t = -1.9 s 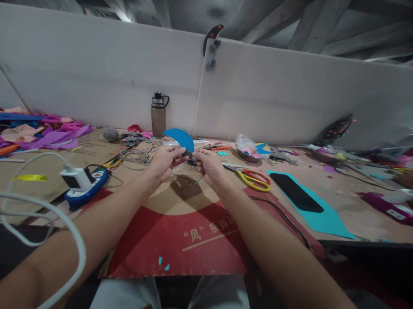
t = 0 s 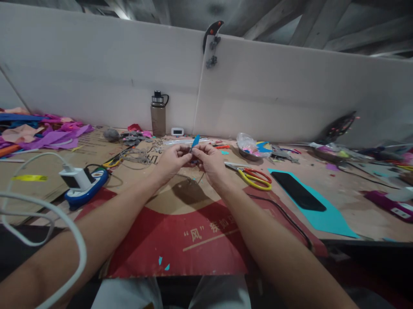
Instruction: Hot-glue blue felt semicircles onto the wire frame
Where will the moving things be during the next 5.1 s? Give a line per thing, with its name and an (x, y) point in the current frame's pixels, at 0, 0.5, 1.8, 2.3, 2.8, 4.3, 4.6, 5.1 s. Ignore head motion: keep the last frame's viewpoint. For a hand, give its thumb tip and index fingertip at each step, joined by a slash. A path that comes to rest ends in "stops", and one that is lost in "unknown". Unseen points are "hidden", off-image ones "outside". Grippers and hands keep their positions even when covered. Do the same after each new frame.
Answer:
blue felt semicircle piece with gray trim: (196, 142) (195, 143) (182, 133) (177, 135) stops
dark blue hot glue gun: hidden hidden (203, 163) (220, 140) hidden (200, 144) stops
left hand: (195, 154)/(195, 151) (191, 151)/(192, 150) (170, 141)/(171, 140) (166, 142)/(168, 141) (172, 144)/(173, 144) stops
right hand: (193, 149)/(194, 150) (192, 150)/(189, 149) (205, 169)/(206, 168) (213, 151)/(217, 144) unknown

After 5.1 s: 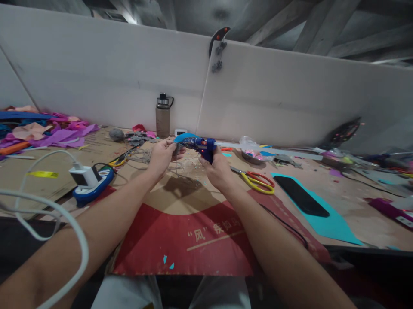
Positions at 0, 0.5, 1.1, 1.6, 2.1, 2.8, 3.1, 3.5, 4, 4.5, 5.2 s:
blue felt semicircle piece with gray trim: (185, 137) (184, 137) (182, 136) (182, 135) (182, 134) (192, 143) (193, 142) (199, 142) stops
dark blue hot glue gun: (206, 147) (205, 146) (205, 146) (205, 146) (206, 148) (201, 164) stops
left hand: (178, 143)/(178, 144) (178, 142)/(179, 143) (175, 141)/(174, 141) (174, 140)/(173, 140) (172, 139)/(170, 141) (181, 148)/(185, 146) (184, 147)/(185, 148) (190, 147)/(190, 149) (190, 148)/(190, 149) (188, 145)/(185, 149) (190, 144)/(187, 148)
right hand: (201, 157)/(203, 147) (202, 157)/(204, 145) (202, 157)/(204, 146) (202, 156)/(204, 145) (203, 157)/(205, 150) (197, 150)/(199, 152) (192, 150)/(194, 148) (193, 151)/(190, 150) (196, 151)/(192, 150) (198, 151)/(197, 152) (201, 149)/(199, 152)

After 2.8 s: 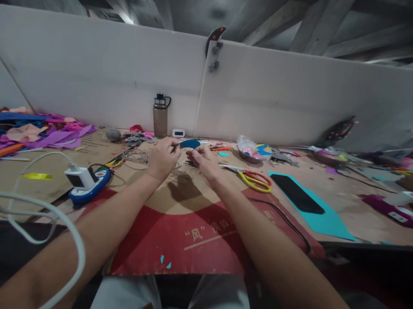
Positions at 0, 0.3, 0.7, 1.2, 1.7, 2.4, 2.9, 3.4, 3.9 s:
blue felt semicircle piece with gray trim: (189, 143) (190, 143) (195, 143) (198, 143) (197, 143) (198, 143) (199, 143) (199, 144) (191, 138)
left hand: (178, 148)/(182, 146) (181, 147)/(182, 148) (187, 147)/(187, 149) (187, 148)/(186, 149) (185, 145)/(182, 149) (186, 145)/(183, 149) (185, 146)/(187, 146) (188, 147)/(186, 147) (198, 157)/(197, 156)
right hand: (194, 150)/(195, 152) (189, 150)/(191, 148) (190, 152)/(187, 150) (192, 151)/(189, 151) (194, 151)/(193, 152) stops

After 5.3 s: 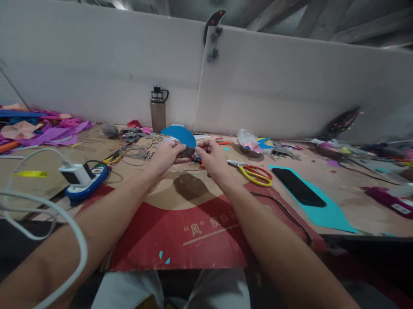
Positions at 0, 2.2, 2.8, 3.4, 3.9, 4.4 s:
blue felt semicircle piece with gray trim: (181, 136) (162, 133) (161, 134) (166, 132) (167, 130) (165, 128)
dark blue hot glue gun: (197, 159) (202, 159) (205, 139) (202, 141) (200, 141) hidden
left hand: (187, 146)/(184, 150) (169, 141)/(169, 143) (167, 142)/(168, 143) (172, 141)/(172, 143) stops
right hand: (197, 147)/(198, 147) (205, 164)/(206, 165) (202, 154)/(200, 143) unknown

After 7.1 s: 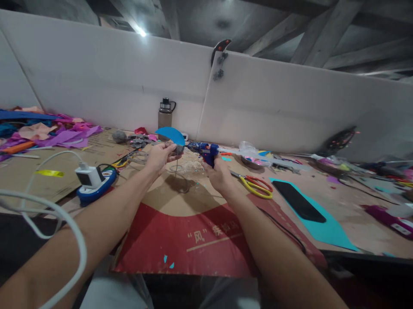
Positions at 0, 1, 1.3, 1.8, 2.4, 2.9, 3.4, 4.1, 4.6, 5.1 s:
blue felt semicircle piece with gray trim: (172, 135) (185, 141) (178, 136) (181, 139) (183, 139) (185, 141) (190, 146) (203, 148) stops
dark blue hot glue gun: (207, 152) hidden hidden (198, 165) (198, 165) (198, 165) (198, 165) hidden hidden hidden
left hand: (177, 145)/(177, 146) (183, 149)/(183, 148) (182, 146)/(180, 147) (186, 148)/(183, 149) (187, 150)/(185, 150) (186, 150)/(187, 150) (190, 153)/(190, 153) (197, 155)/(197, 156) (193, 152)/(192, 153) (190, 150)/(187, 152)
right hand: (204, 162)/(204, 154) (190, 159)/(196, 156) (188, 154)/(191, 155) (198, 151)/(197, 153) (198, 152)/(196, 153) (199, 152)/(198, 154) (197, 154)/(197, 156) (197, 153)/(193, 154) stops

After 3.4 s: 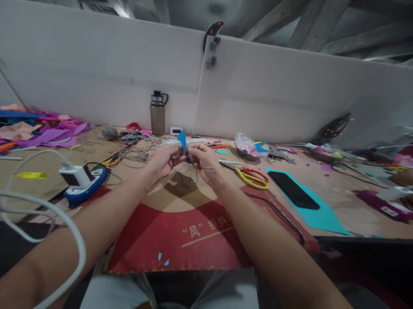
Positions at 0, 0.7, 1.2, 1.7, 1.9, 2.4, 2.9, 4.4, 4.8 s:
blue felt semicircle piece with gray trim: (182, 140) (196, 141) (196, 141) (195, 139) (184, 134) (169, 127) (175, 132) (180, 134) (180, 133)
dark blue hot glue gun: (192, 160) hidden hidden hidden hidden (201, 164) (216, 144) (200, 141) (200, 141)
left hand: (183, 148)/(183, 147) (189, 149)/(189, 150) (185, 146)/(184, 148) (182, 145)/(179, 147) (171, 139)/(169, 140) (156, 134)/(158, 133) (163, 136)/(163, 138) (174, 138)/(173, 141) (172, 137)/(171, 140)
right hand: (189, 149)/(190, 150) (190, 147)/(186, 148) (189, 148)/(185, 148) (189, 150)/(187, 149) (182, 157)/(179, 159) (202, 156)/(205, 163) (212, 153)/(213, 150) (195, 153)/(196, 140) (196, 153)/(196, 140)

